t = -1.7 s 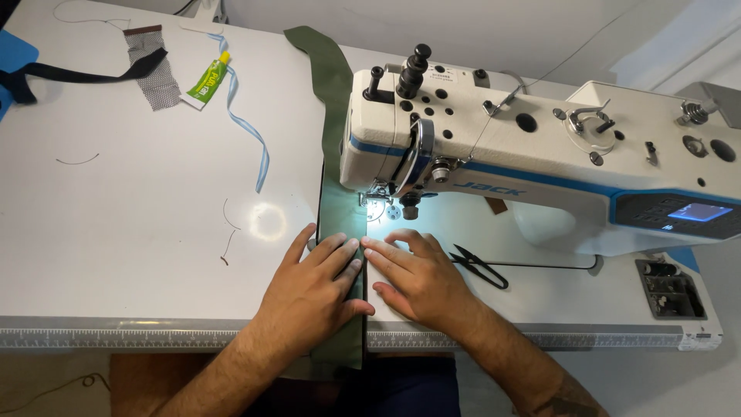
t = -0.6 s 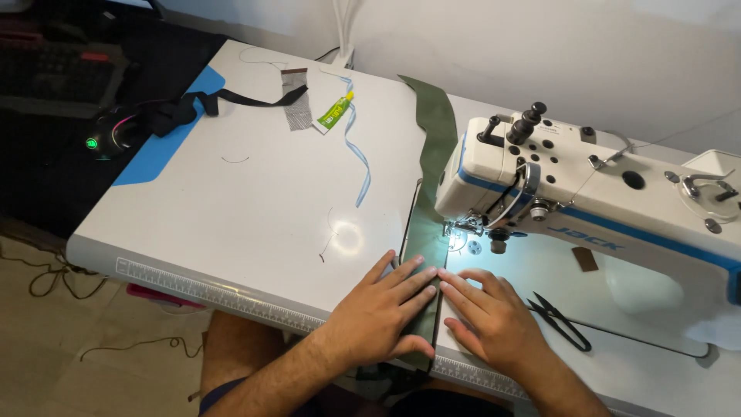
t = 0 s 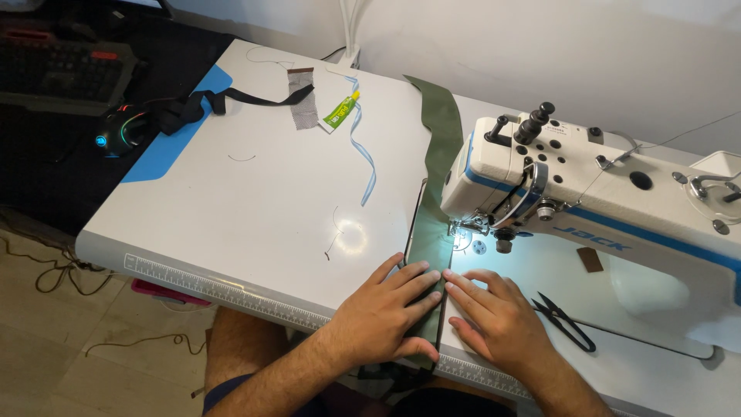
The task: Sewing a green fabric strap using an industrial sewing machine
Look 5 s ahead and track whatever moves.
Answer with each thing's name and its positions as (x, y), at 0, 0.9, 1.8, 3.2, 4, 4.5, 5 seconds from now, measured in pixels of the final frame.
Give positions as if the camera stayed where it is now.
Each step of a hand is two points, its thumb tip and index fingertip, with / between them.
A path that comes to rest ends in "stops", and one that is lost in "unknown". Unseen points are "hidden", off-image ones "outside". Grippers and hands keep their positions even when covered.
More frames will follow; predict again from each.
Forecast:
green fabric strap with black trim: (433, 214) (444, 227) (441, 228) (440, 218) (440, 217) (438, 212) (437, 198)
left hand: (439, 360)/(438, 291) (430, 323)/(447, 291) (436, 329)/(449, 301) (446, 309)/(448, 278) (442, 325)/(439, 289) (446, 313)/(444, 281) (441, 295)/(445, 268)
right hand: (449, 317)/(447, 282) (463, 308)/(463, 291) (454, 313)/(453, 286) (456, 301)/(453, 269) (455, 310)/(453, 285) (456, 307)/(449, 277) (454, 303)/(450, 266)

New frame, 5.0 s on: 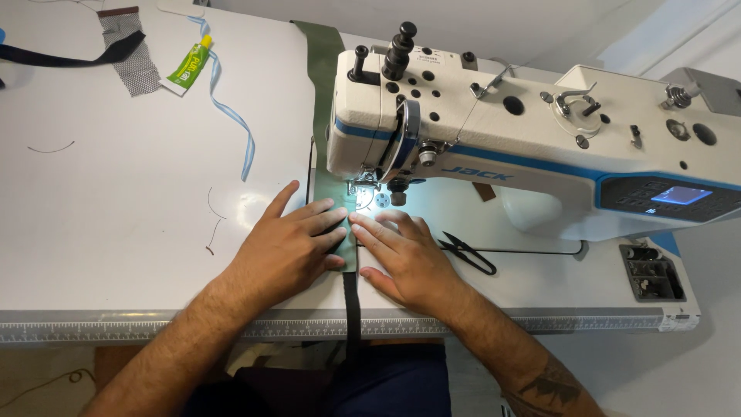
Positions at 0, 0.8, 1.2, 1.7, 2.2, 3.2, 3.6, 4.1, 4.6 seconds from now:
green fabric strap with black trim: (323, 156) (323, 150) (324, 150) (324, 138) (323, 133) (324, 114) (322, 110) (324, 108) (325, 102)
left hand: (348, 261)/(348, 231) (340, 259)/(342, 233) (345, 259)/(340, 258) (341, 255)/(339, 253) (334, 250)/(341, 247) (335, 223)/(338, 221) (338, 232)/(342, 221) (341, 229)/(343, 215) (340, 222)/(341, 204)
right hand: (362, 267)/(352, 229) (365, 288)/(354, 269) (364, 292)/(353, 274) (362, 286)/(354, 267) (361, 281)/(352, 255) (356, 273)/(351, 228) (367, 268)/(363, 233) (383, 243)/(386, 208) (383, 241)/(389, 205)

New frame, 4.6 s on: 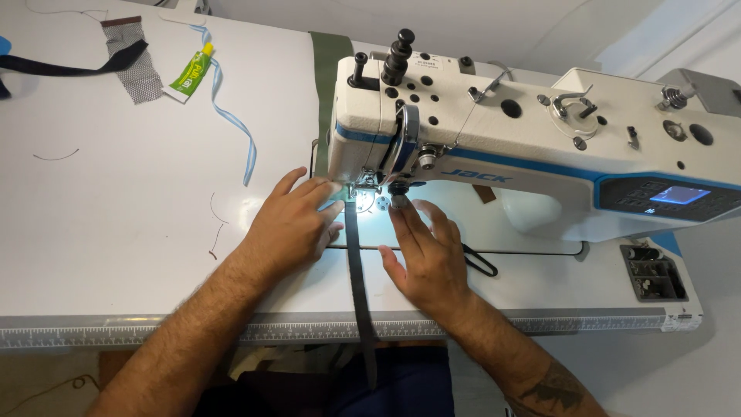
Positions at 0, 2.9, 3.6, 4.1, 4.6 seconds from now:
green fabric strap with black trim: (325, 107) (244, 125) (262, 151) (266, 153) (270, 140)
black thread snips: (476, 259) (476, 259) (461, 245) (319, 283) (299, 298)
left hand: (341, 224)/(342, 206) (208, 250)/(226, 206) (296, 269)/(307, 237) (291, 269)/(293, 224) (297, 251)/(288, 212)

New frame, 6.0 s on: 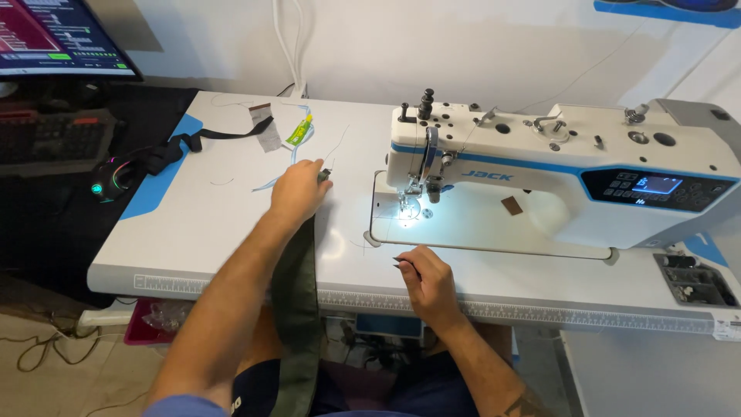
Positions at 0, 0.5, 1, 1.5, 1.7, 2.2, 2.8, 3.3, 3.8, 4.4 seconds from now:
green fabric strap with black trim: (296, 295) (315, 344) (312, 334) (305, 325) (300, 326) (299, 330) (317, 309) (312, 304) (313, 295) (308, 299)
black thread snips: (404, 263) (405, 262) (397, 259) (373, 233) (370, 232) (375, 231) (469, 231) stops
left hand: (327, 187)/(320, 170) (345, 248)/(354, 235) (364, 228)/(363, 219) (351, 218)/(345, 208) (351, 218)/(345, 209) (345, 215)/(341, 210) (326, 209)/(324, 206) (184, 327)/(168, 323) (272, 301)/(258, 302) (272, 326)/(275, 327)
right hand: (402, 261)/(397, 264) (402, 257)/(397, 257) (392, 252)/(388, 255) (352, 229)/(366, 232) (348, 229)/(364, 231) (356, 225)/(366, 231) (355, 284)/(360, 256) (333, 291)/(338, 260) (333, 286)/(330, 264) (329, 290)/(328, 268)

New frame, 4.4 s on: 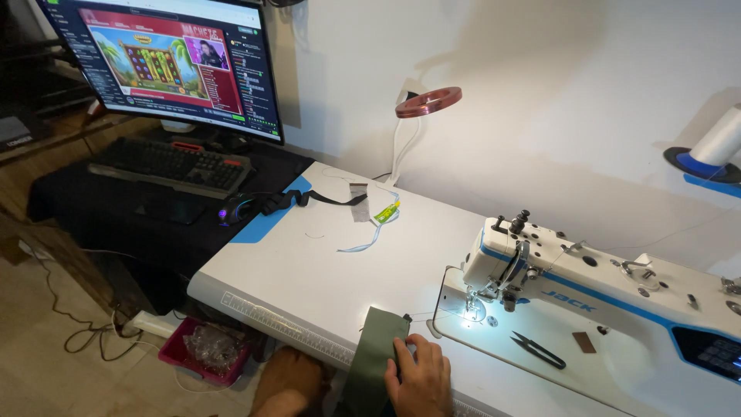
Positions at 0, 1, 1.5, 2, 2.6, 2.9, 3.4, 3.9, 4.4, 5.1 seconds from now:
green fabric strap with black trim: (373, 365) outside outside outside outside outside outside outside outside outside
right hand: (392, 363)/(397, 341) outside/(476, 416) outside outside outside outside outside outside/(457, 416) outside/(465, 415) outside

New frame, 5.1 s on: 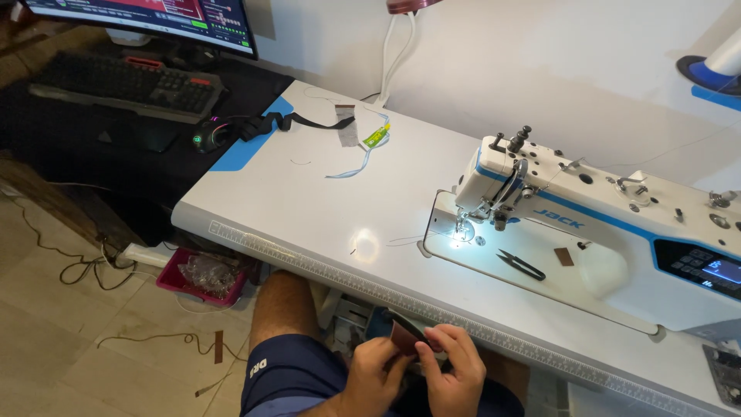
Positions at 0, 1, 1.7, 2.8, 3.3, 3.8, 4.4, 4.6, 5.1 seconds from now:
green fabric strap with black trim: (411, 339) (406, 340) (409, 346) (405, 354) (417, 357) (423, 353) (414, 358) (409, 366) (404, 365)
left hand: (411, 351)/(412, 353) (404, 345)/(403, 346) (408, 347)/(405, 353) (419, 363)/(418, 330) (415, 345)/(421, 345) (422, 349)/(427, 342) (416, 349)/(423, 340) (405, 343)/(418, 344) (418, 383)/(422, 347)
right hand: (419, 340)/(425, 332) (419, 342)/(415, 343) (420, 344)/(423, 348) (423, 352)/(424, 356) (416, 348)/(418, 342) (437, 344)/(438, 349) (430, 351)/(427, 350) (431, 354)/(426, 356) (428, 359)/(427, 360)

